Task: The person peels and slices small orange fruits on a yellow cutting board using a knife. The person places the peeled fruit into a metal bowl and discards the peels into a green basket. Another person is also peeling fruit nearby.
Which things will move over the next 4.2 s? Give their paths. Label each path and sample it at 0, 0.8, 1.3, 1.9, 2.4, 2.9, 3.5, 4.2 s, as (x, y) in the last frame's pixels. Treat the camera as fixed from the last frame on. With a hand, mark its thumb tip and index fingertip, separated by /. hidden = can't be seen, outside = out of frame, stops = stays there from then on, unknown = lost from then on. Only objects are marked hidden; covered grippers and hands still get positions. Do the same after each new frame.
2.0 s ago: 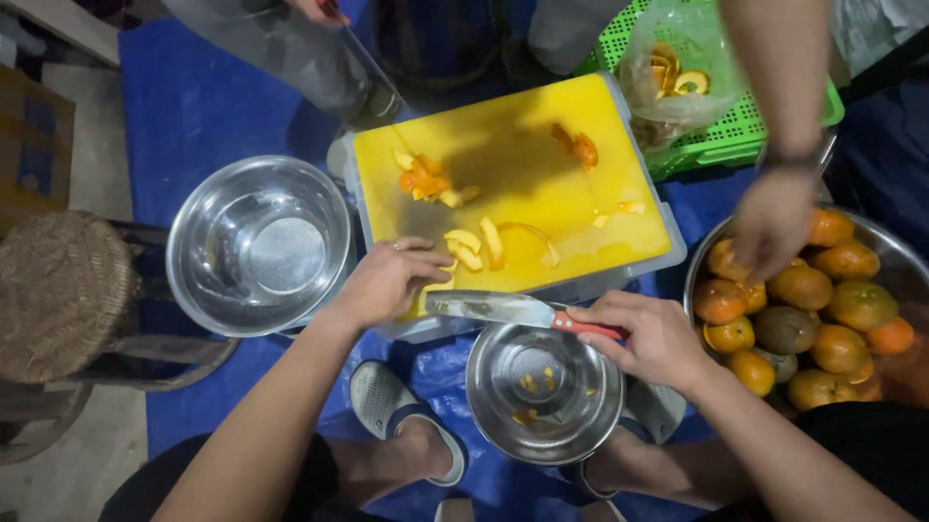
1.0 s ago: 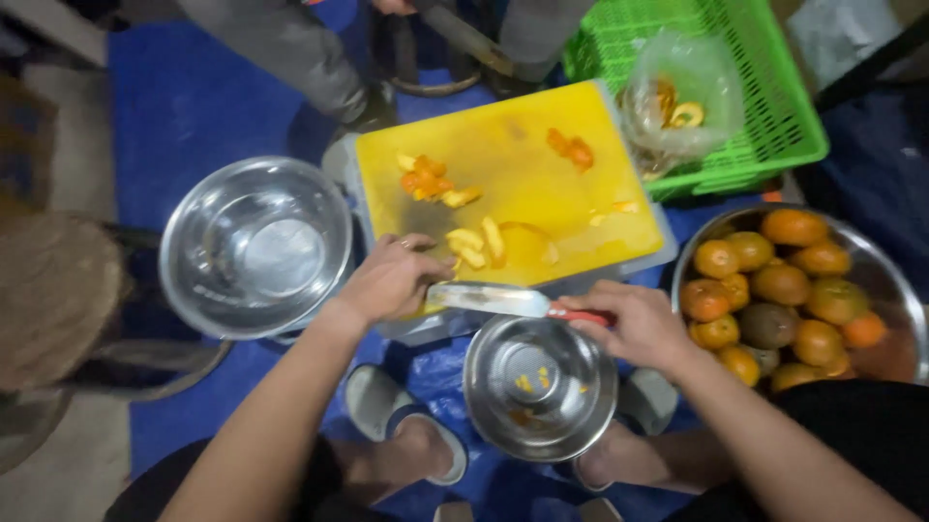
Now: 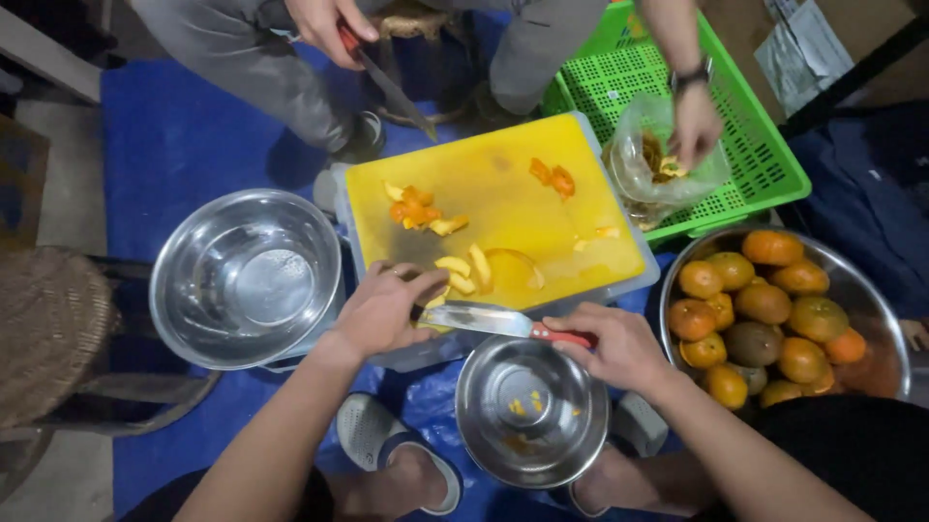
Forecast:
red-handled knife: (508, 323) (500, 319) (495, 320) (483, 314) (478, 317) (462, 305) (519, 292) (549, 293)
left hand: (434, 335)/(445, 277) (435, 330)/(446, 267) (431, 323)/(446, 255) (423, 309)/(415, 310) (422, 310)/(415, 310) (420, 309)/(415, 314) (418, 298)/(405, 277) (457, 289)/(446, 271)
right hand: (552, 346)/(547, 328) (544, 342)/(539, 325) (534, 341)/(527, 323) (524, 343)/(520, 324) (523, 354)/(521, 333) (501, 344)/(501, 320) (569, 329)/(550, 305) (595, 341)/(581, 315)

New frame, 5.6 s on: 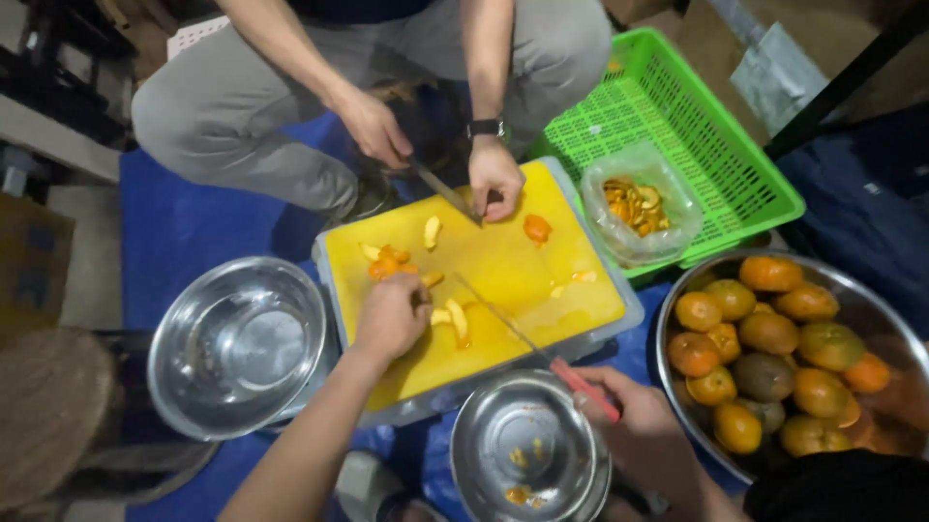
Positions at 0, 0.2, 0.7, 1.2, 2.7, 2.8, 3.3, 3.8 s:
red-handled knife: (531, 345) (529, 354) (527, 389) (520, 381) (508, 389) (510, 388) (506, 390) (500, 388)
short orange peel strip: (440, 316) (440, 316) (433, 344) (440, 345) hidden hidden (442, 341) (440, 346)
left hand: (418, 309)/(423, 306) (411, 319)/(420, 323) (414, 343)/(439, 339) (428, 356)/(436, 352) (437, 347)/(434, 346) (441, 348)/(439, 344) (422, 343)/(445, 344) (426, 342)/(447, 336)
right hand: (569, 394)/(564, 379) (573, 413)/(568, 385) (578, 424)/(565, 404) (575, 406)/(565, 392) (554, 422)/(556, 408) (551, 425)/(553, 407) (550, 427)/(544, 411) (541, 424)/(541, 414)

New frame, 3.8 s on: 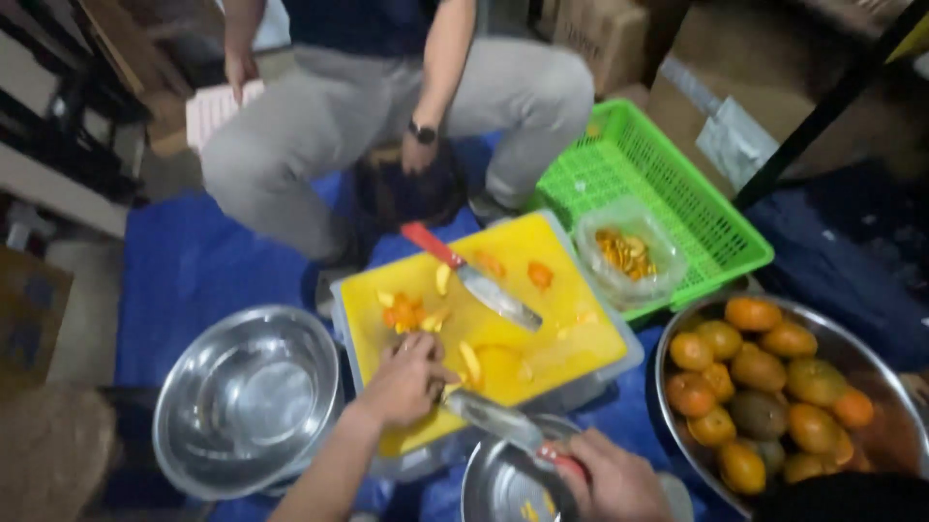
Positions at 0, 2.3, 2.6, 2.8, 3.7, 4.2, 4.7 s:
red-handled knife: (514, 428) hidden (538, 399) (534, 414) (509, 422) (501, 420) (496, 429)
left hand: (440, 384)/(459, 378) (456, 424)/(462, 389) (459, 423)/(466, 384) (465, 418)/(472, 380) (451, 421)/(458, 382) (457, 417)/(452, 384) (458, 416)/(442, 409)

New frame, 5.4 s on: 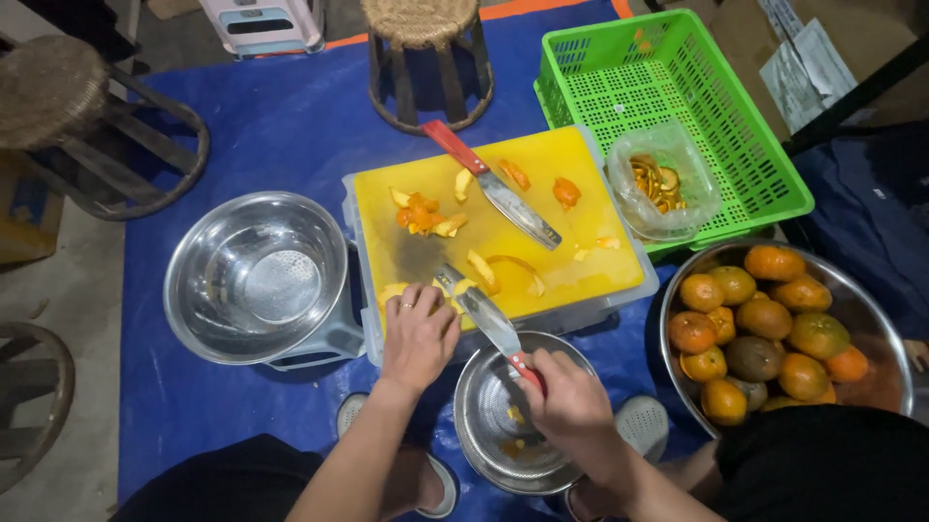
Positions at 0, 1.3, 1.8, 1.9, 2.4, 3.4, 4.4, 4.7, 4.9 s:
red-handled knife: (495, 326) (538, 298) (574, 286) (582, 287) (606, 275) (554, 306) (569, 296) (573, 322) (576, 325)
pale piece of pith: (463, 289) hidden (492, 274) (492, 274) hidden hidden hidden hidden hidden
left hand: (459, 315)/(450, 319) (477, 308)/(453, 314) (483, 278)/(483, 267) (484, 277)/(482, 273) (506, 270)/(510, 266) (449, 308)/(440, 299) (468, 207)/(465, 188) (514, 260)/(514, 234) (515, 258)/(516, 240)
right hand: (521, 376)/(529, 370) (577, 340)/(568, 337) (614, 335)/(602, 325) (618, 333)/(606, 323) (640, 327)/(633, 310) (598, 350)/(585, 343) (604, 338)/(592, 340) (610, 342)/(583, 340) (607, 344)/(586, 346)

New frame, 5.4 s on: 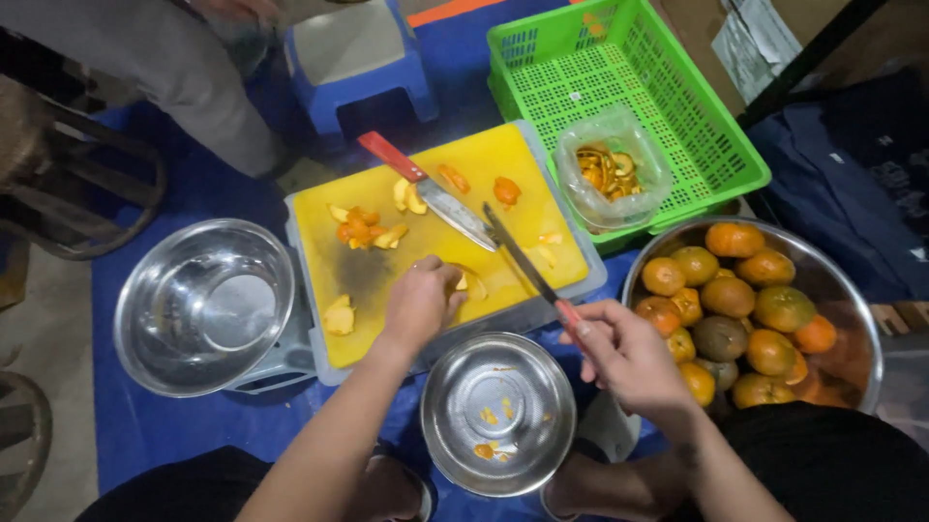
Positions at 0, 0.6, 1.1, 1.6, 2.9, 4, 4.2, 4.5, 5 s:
red-handled knife: (543, 286) (565, 265) (528, 305) (496, 340) (491, 340) (489, 336) (490, 333) stops
long orange peel strip: (430, 273) (430, 273) (434, 276) (419, 296) (414, 308) stops
left hand: (458, 295)/(458, 281) (479, 380)/(491, 357) (427, 279)/(418, 268) (417, 292)/(422, 279) (393, 337)/(412, 309) (401, 338)/(413, 311) (401, 338)/(410, 313) (402, 339)/(411, 314) (406, 337)/(425, 282)
right hand: (579, 323)/(562, 313) (600, 306)/(586, 294) (567, 344)/(555, 317) (541, 364)/(540, 347) (538, 368)/(534, 350) (527, 363)/(530, 349) (530, 361)/(534, 344) stops

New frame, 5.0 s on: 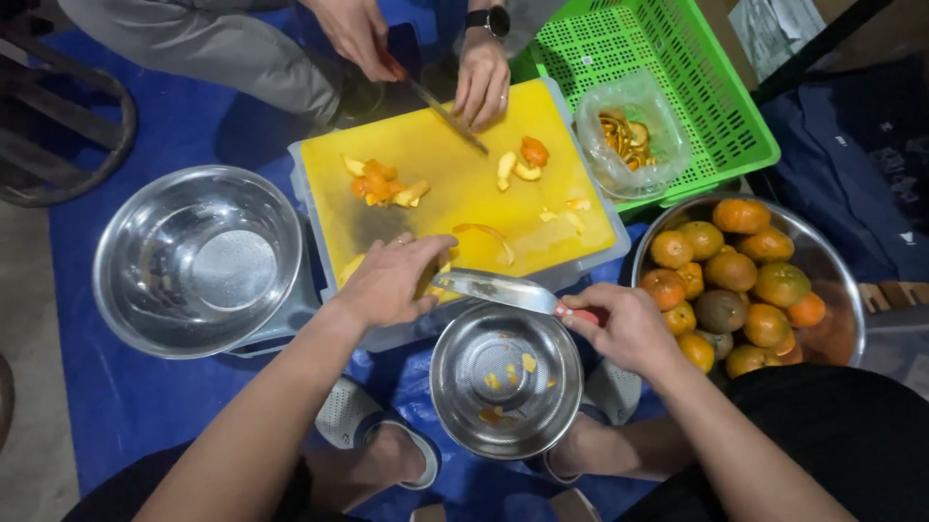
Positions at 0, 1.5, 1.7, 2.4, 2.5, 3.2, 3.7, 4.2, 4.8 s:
red-handled knife: (520, 293) (523, 280) (520, 280) (517, 273) (510, 273) (595, 288) (607, 259) (593, 258) (608, 266)
long orange peel strip: (441, 273) (440, 275) (440, 278) (438, 282) (438, 284) hidden hidden hidden (431, 210)
left hand: (433, 301)/(454, 244) (435, 302)/(460, 236) (436, 302)/(463, 234) (438, 319)/(459, 242) (442, 326)/(452, 249) (506, 238)/(505, 236) (456, 294)/(454, 259) (399, 224)/(413, 231) (406, 219)/(424, 219)
right hand: (561, 321)/(563, 305) (562, 304)/(566, 288) (552, 302)/(558, 286) (545, 298)/(549, 284) (543, 300)/(546, 283) (633, 321)/(635, 305) (654, 305)/(652, 292) (637, 300)/(636, 292) (656, 306)/(656, 298)

